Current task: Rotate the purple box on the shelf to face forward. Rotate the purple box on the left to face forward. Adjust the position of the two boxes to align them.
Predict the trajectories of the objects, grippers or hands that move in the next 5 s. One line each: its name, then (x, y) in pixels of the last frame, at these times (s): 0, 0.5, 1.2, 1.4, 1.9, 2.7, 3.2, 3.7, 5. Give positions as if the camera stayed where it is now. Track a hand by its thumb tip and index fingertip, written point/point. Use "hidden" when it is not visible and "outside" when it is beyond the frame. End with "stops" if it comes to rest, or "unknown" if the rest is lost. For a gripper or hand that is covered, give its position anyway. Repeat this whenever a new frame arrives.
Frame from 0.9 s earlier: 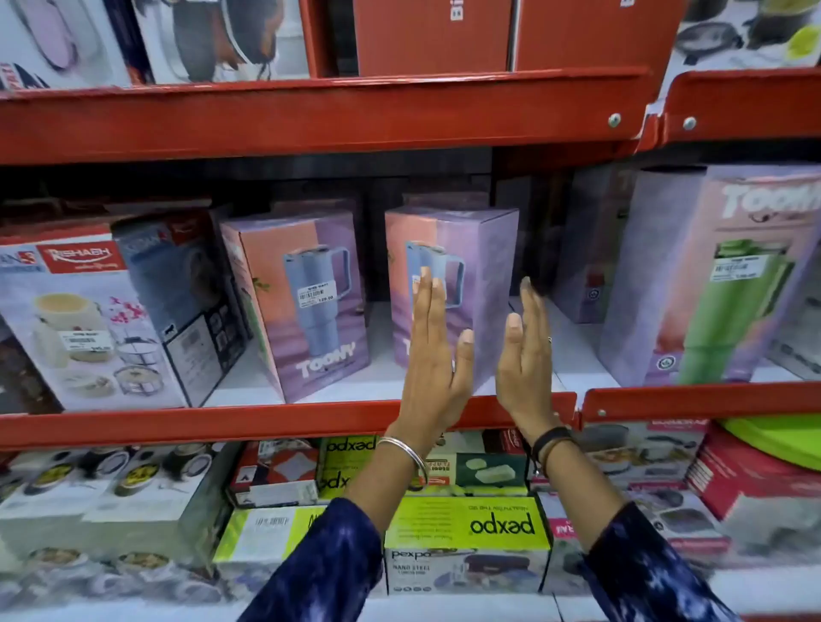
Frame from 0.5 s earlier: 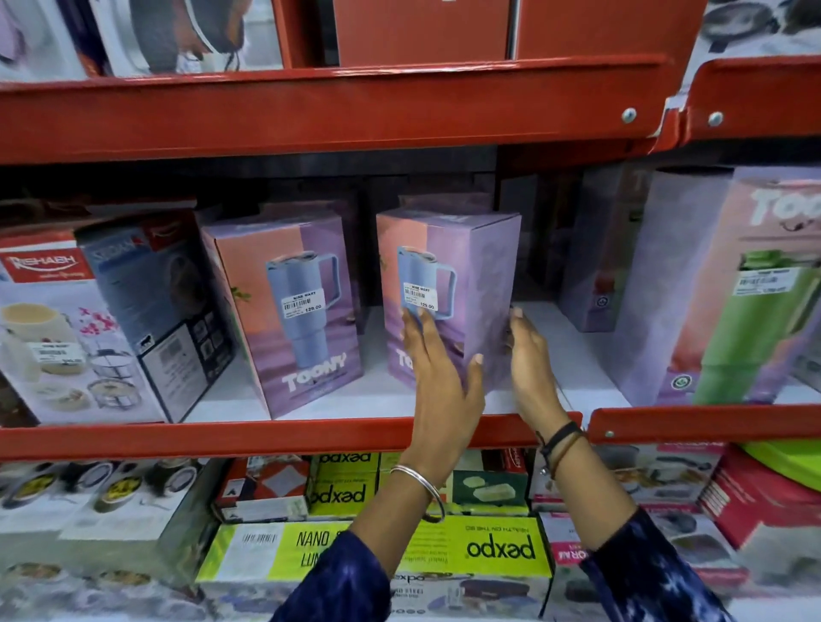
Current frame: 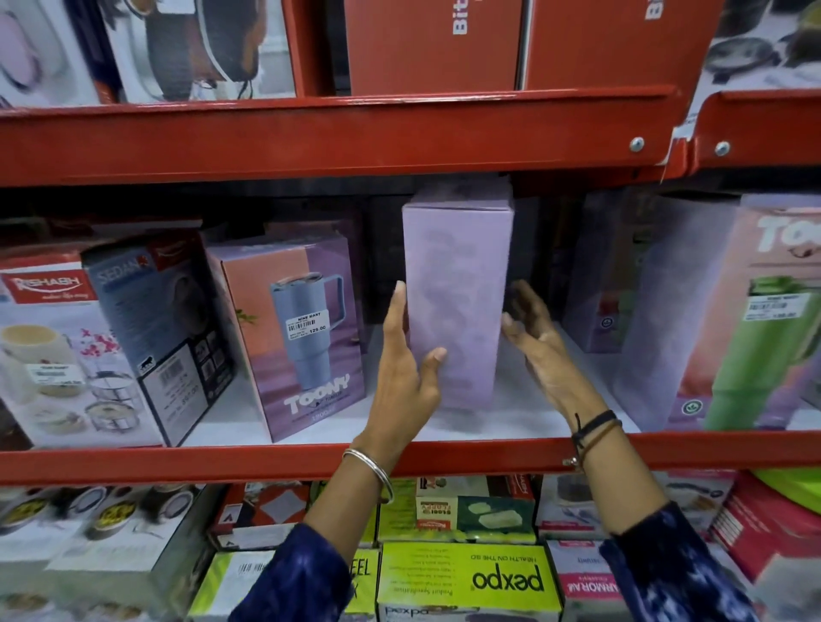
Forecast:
purple Toony tumbler box: (458, 301) (471, 299) (464, 326) stops
purple Toony tumbler box: (291, 333) (291, 333) (291, 333) (291, 333) (291, 333) (288, 319) (302, 312) (277, 318) (262, 353)
left hand: (439, 343)/(403, 277) (448, 338)/(405, 276) (423, 351)/(401, 296) (401, 355)/(389, 305) (214, 342)/(205, 307) (228, 322)/(241, 298) (191, 291)/(227, 279) (144, 323)/(216, 295) (98, 403)/(184, 345)
right hand: (488, 321)/(510, 281) (502, 334)/(516, 302) (498, 351)/(512, 335) (490, 354)/(520, 332) (277, 375)/(329, 320) (249, 358)/(317, 304) (263, 367)/(355, 296) (313, 344)/(342, 294) (357, 375)/(347, 370)

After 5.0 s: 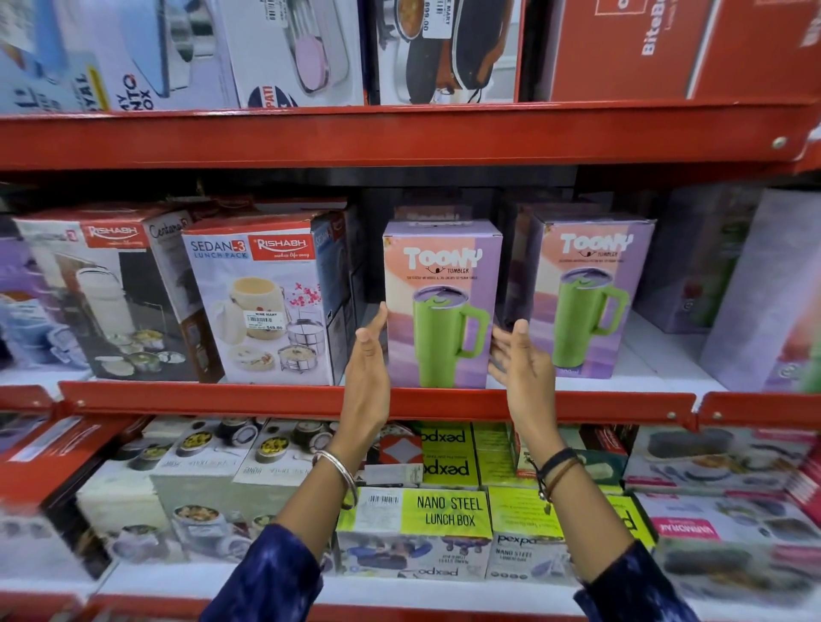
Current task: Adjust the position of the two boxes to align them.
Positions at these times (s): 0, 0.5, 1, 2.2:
purple Toony tumbler box: (584, 295) (584, 295) (584, 295) (606, 310)
left hand: (370, 327)/(389, 297) (476, 333)/(482, 315) (530, 293)/(519, 283) (574, 312)/(548, 291)
right hand: (518, 327)/(491, 328) (597, 328)/(568, 316) (661, 304)/(651, 295) (702, 324)/(655, 320)

